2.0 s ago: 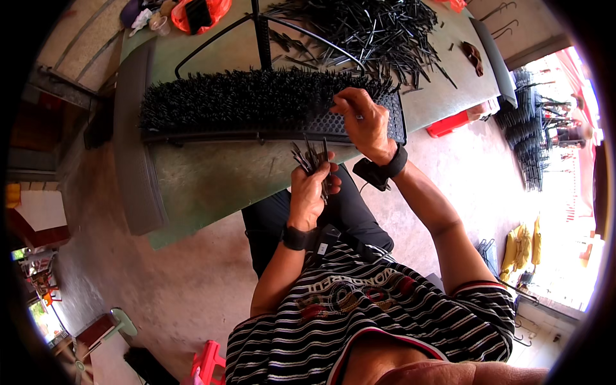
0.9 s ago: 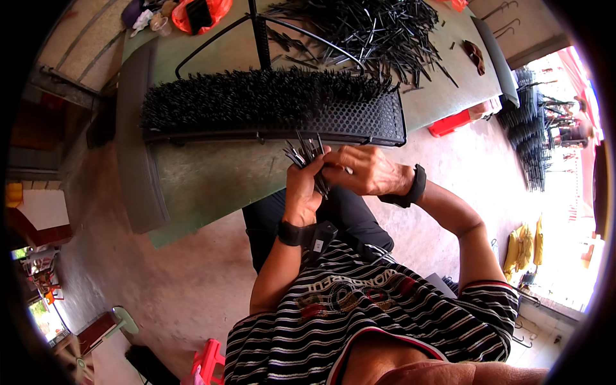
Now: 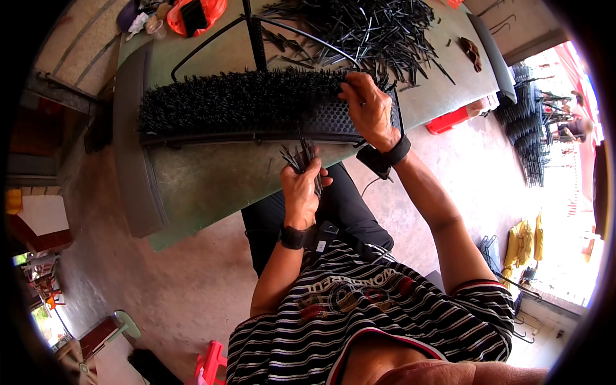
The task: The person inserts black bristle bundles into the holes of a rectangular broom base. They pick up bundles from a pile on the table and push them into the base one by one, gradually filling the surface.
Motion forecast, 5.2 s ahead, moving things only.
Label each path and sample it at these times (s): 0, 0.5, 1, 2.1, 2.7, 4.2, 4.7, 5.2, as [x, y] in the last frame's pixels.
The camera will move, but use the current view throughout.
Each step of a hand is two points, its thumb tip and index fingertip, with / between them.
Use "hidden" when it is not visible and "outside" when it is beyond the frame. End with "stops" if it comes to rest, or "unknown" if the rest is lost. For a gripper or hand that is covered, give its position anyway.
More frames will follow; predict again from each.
left hand: [317, 157]/[319, 153] [321, 156]/[320, 156] [324, 154]/[322, 145] [320, 156]/[317, 149] [322, 153]/[321, 147] [312, 156]/[311, 153] [305, 157]/[304, 154] [305, 154]/[305, 153]
right hand: [346, 86]/[349, 79] [337, 89]/[340, 86] [348, 97]/[346, 92] [330, 92]/[337, 87] [328, 136]/[329, 137] [343, 112]/[347, 93] [327, 106]/[327, 94] [317, 116]/[317, 108]

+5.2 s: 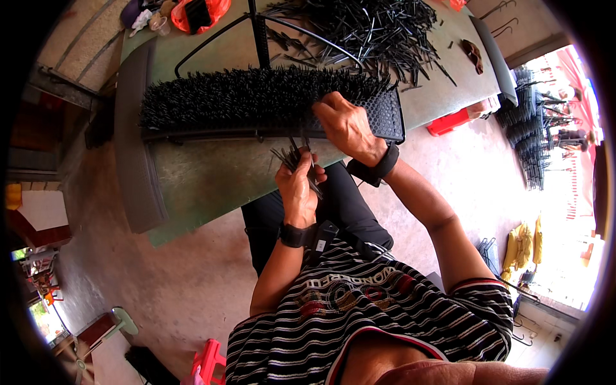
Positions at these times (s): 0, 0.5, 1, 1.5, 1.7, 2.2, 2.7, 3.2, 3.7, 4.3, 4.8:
bunch of black bristles: [296, 161] [298, 160] [298, 159] [301, 159] [300, 160] [312, 155] [308, 157] [307, 156] [316, 151] stops
left hand: [307, 152]/[307, 151] [310, 153]/[313, 151] [307, 152]/[312, 149] [309, 154]/[313, 150] [309, 153]/[313, 150] [324, 150]/[327, 146] [320, 156]/[321, 150] [320, 155]/[320, 150] [327, 147]/[330, 142] [325, 152]/[327, 145] [323, 151]/[326, 147]
right hand: [320, 114]/[319, 106] [334, 102]/[337, 93] [323, 116]/[318, 109] [317, 113]/[313, 105] [317, 114]/[311, 107] [332, 121]/[332, 122] [346, 91]/[350, 85] [334, 103]/[331, 94] [345, 175]/[334, 161] [365, 89]/[365, 84] [349, 96]/[347, 90]

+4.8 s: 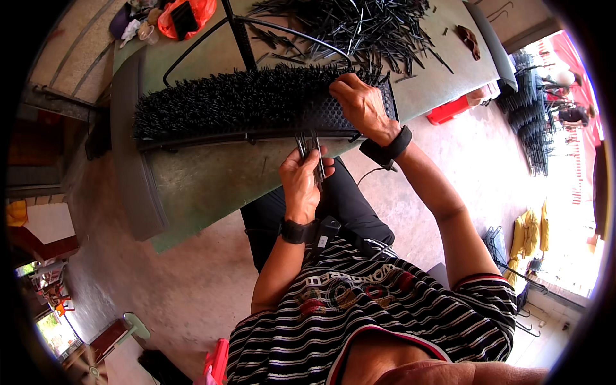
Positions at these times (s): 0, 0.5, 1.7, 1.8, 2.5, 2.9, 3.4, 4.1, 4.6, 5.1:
bunch of black bristles: [309, 152] [312, 148] [309, 148] [309, 148] [310, 149] [312, 144] [311, 142] [316, 137] [321, 134] hidden
left hand: [316, 150]/[318, 145] [322, 145]/[322, 139] [314, 148]/[317, 140] [314, 148]/[317, 141] [316, 147]/[317, 143] [317, 146]/[319, 139] [316, 146]/[317, 138] [318, 147]/[323, 140] [324, 146]/[326, 139] [344, 152]/[343, 142]
right hand: [338, 92]/[335, 86] [350, 90]/[349, 88] [348, 84]/[355, 75] [347, 83]/[355, 75] [330, 95]/[335, 92] [347, 89]/[352, 80] [327, 100]/[329, 93] [352, 84]/[357, 70] [332, 112]/[336, 100] [361, 84]/[365, 73]

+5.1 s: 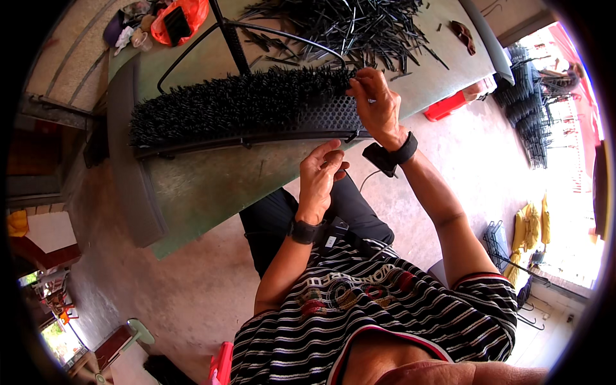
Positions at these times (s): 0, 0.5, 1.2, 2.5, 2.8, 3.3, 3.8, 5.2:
black perforated broom base with handle: [259, 109] [259, 109] [267, 111] [270, 116] [270, 115] [269, 117] hidden [257, 111]
left hand: [340, 153]/[339, 143] [343, 155]/[342, 145] [342, 122]/[349, 114] [340, 135]/[348, 122] stops
right hand: [355, 84]/[358, 73] [350, 89]/[349, 83] [378, 126]/[388, 118] [386, 41]/[380, 32] [393, 56]/[389, 34] [388, 62]/[389, 44] [389, 52]/[389, 40] [398, 6]/[397, 4]

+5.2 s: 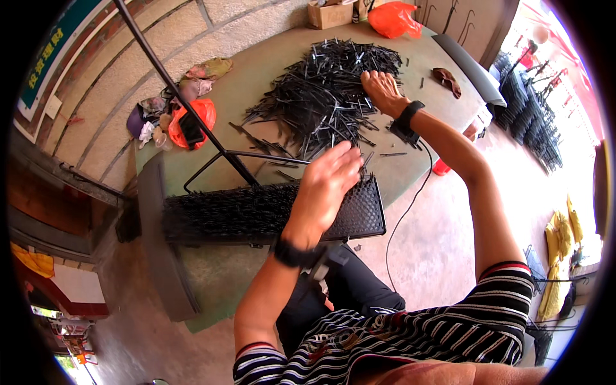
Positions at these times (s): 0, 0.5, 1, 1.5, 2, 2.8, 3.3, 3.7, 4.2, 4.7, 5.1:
bunch of black bristles: hidden hidden [310, 104] [312, 111] [324, 112] [293, 145] [242, 266] [245, 271] [245, 268] [239, 279] [271, 276]
left hand: [355, 159]/[353, 145] [320, 86]/[337, 88] [297, 92]/[297, 95] [313, 96]/[307, 96] [351, 121]/[346, 121] [312, 157]/[308, 146] [256, 267]/[250, 266] [254, 266]/[239, 259] [257, 265]/[230, 262] [255, 284]/[252, 271] [287, 278]/[286, 267]
right hand: [375, 84]/[373, 82] [336, 102]/[335, 96] [337, 112]/[330, 97] [343, 126]/[343, 110] [340, 107]/[342, 82] [359, 108]/[366, 87] [266, 308]/[257, 253] [242, 295]/[233, 260] [240, 290]/[235, 252] [243, 271]/[245, 247] [268, 268]/[257, 237]

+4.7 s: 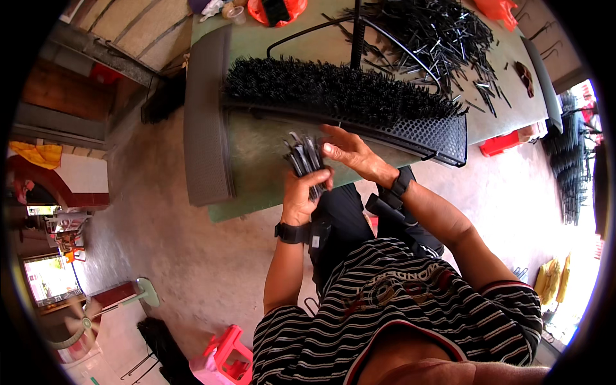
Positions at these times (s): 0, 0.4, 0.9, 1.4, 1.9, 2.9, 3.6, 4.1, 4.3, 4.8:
black perforated broom base with handle: [346, 100] [346, 100] [350, 105] [366, 106] stops
bunch of black bristles: [307, 162] [349, 167] [384, 160] [407, 150] [402, 146] [415, 139] [419, 139] [417, 139] [418, 139] [424, 141]
single black bristle strip: hidden hidden hidden hidden [436, 138] [466, 102] hidden hidden hidden hidden
single black bristle strip: hidden hidden hidden hidden hidden hidden [448, 137] [465, 105] [463, 104] hidden
left hand: [326, 172]/[324, 157] [368, 173]/[366, 162] [402, 169]/[398, 161] [423, 162]/[420, 155] [422, 156]/[417, 148] [432, 149]/[428, 143] [438, 151]/[434, 144] [437, 151]/[432, 144] [439, 150]/[432, 143] [442, 151]/[437, 146]
right hand: [325, 150]/[321, 130] [355, 153]/[348, 119] [452, 137]/[462, 122] [423, 127]/[423, 128] [443, 115]/[440, 123] [471, 105]/[473, 100] [460, 116]/[457, 118] [470, 105]/[474, 99] [467, 104]/[469, 97] [451, 133]/[449, 135]

